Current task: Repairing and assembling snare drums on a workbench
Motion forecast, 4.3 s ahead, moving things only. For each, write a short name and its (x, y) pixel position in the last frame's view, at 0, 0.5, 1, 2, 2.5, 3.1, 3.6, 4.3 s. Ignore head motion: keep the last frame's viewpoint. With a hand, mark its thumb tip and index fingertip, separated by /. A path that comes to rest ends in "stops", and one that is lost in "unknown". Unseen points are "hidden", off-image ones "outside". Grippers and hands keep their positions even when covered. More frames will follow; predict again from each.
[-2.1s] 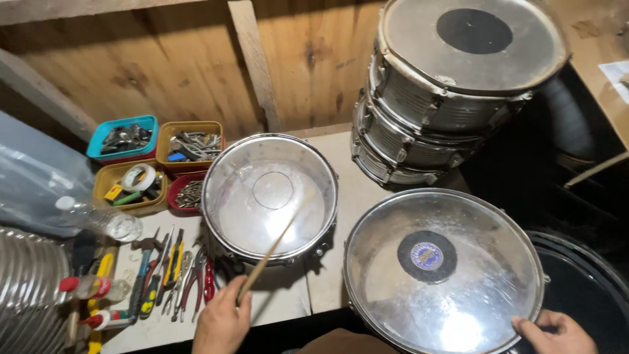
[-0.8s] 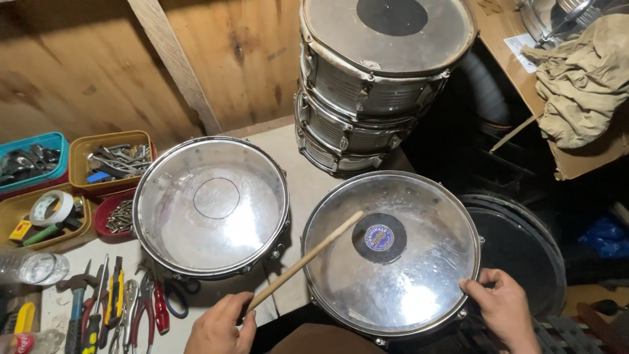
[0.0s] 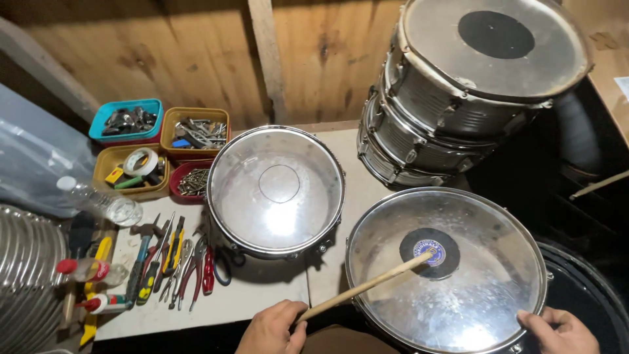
wooden drumstick: (364, 286) (360, 291) (359, 290) (348, 280) (342, 280) (307, 227) (364, 276) (349, 274)
left hand: (304, 323)/(307, 308) (303, 330)/(305, 315) (303, 330)/(305, 316) (292, 318)/(293, 304) (278, 310)/(277, 302) (244, 272)/(240, 257) (309, 305)/(305, 300) (309, 322)/(307, 316)
right hand: (520, 310)/(532, 324) (519, 308)/(534, 326) (520, 303)/(531, 320) (522, 303)/(525, 310) (524, 302)/(526, 312) (525, 304)/(528, 312) (524, 303)/(525, 305) (526, 303)/(532, 321)

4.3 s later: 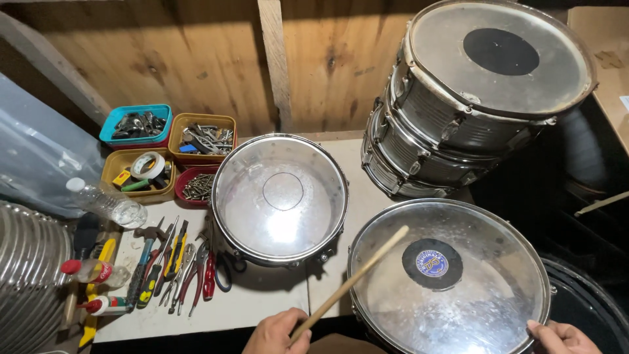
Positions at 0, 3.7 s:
wooden drumstick: (349, 284) (259, 228)
left hand: (307, 332)/(306, 325) (230, 284)/(225, 273)

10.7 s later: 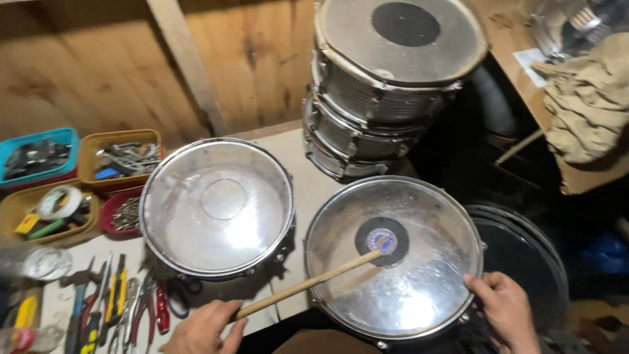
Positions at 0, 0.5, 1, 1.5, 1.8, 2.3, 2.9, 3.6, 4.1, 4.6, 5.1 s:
wooden drumstick: (305, 285) (294, 257) (273, 268) (328, 279) (273, 282) (300, 237) (318, 247) (423, 293) (443, 283) (349, 230) (329, 215)
snare drum with black dot and blue sticker: (393, 256) (390, 257) (389, 257) (390, 257) (390, 257) (389, 257) (389, 259) (393, 259) (392, 263) (399, 268) (393, 251)
left hand: (242, 318)/(239, 299) (227, 300)/(221, 282) (266, 312)/(260, 294) (278, 317)/(276, 308) (275, 310)/(273, 299) (277, 307)/(277, 287) (275, 308)/(273, 297) (343, 295)/(344, 283) (375, 283)/(384, 265) (315, 273)/(311, 262) (317, 277)/(318, 273)
right hand: (467, 277)/(483, 294) (466, 277)/(485, 292) (465, 276)/(484, 291) (465, 277)/(484, 292) (465, 277)/(484, 293) (465, 278)/(483, 292) (465, 278)/(482, 294) (471, 284)/(482, 296) (470, 291)/(467, 289) (475, 292)/(487, 306) (462, 274)/(468, 289)

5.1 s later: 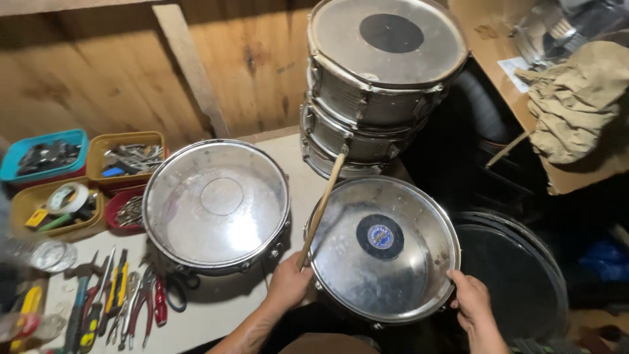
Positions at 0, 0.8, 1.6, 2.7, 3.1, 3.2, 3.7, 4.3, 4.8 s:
wooden drumstick: (320, 211) (211, 221) (130, 215) outside (131, 236) (146, 249) (184, 280) (189, 277) (160, 195)
smaller silver snare drum with ring-marked clear head: (216, 206) (216, 206) (220, 205) (240, 105) (228, 195) (225, 209) (205, 236) (211, 225) (216, 226)
left hand: (307, 270)/(309, 267) (220, 271)/(213, 264) (163, 233)/(156, 240) (73, 129)/(77, 181) (170, 277)/(181, 289) (183, 285)/(191, 291) (205, 291)/(215, 295) (203, 290)/(207, 290) (193, 258)/(171, 258)
right hand: (450, 271)/(455, 286) (437, 257)/(450, 251) (273, 185)/(288, 186) (377, 40)/(384, 37) (217, 129)/(224, 78) (194, 150)/(196, 110) (176, 193)/(183, 174) (184, 190)/(190, 174) (172, 182)/(174, 161)

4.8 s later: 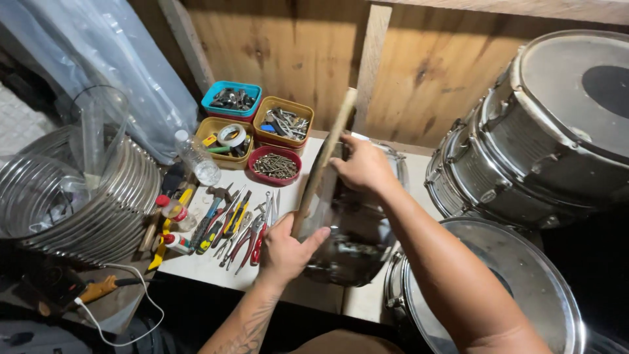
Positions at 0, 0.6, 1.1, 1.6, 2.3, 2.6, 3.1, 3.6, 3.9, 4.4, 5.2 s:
wooden drumstick: (321, 165) (299, 145) (283, 140) (279, 147) (247, 247) (260, 272) (249, 261) (256, 264) (251, 266) (274, 258) (274, 248)
smaller silver snare drum with ring-marked clear head: (352, 211) (326, 203) (322, 200) (322, 202) (325, 200) (325, 200) (325, 200) (325, 200) (322, 202) (358, 204) (357, 203)
left hand: (325, 229)/(306, 220) (294, 209)/(286, 201) (287, 201)/(276, 204) (291, 207)/(277, 212) (245, 279)/(248, 275) (258, 294)/(257, 288) (260, 289)/(252, 297) (256, 292)/(250, 289) (258, 294)/(256, 294) (262, 298)/(257, 288) (276, 281)/(274, 278)
right hand: (334, 159)/(338, 141) (382, 221)/(382, 195) (350, 255)/(351, 216) (356, 236)/(357, 216) (354, 243)/(356, 216) (353, 242)/(356, 219) (359, 242)/(357, 225) (366, 236)/(363, 217) (340, 188)/(370, 169) (405, 186)/(411, 168) (406, 184)/(411, 167)

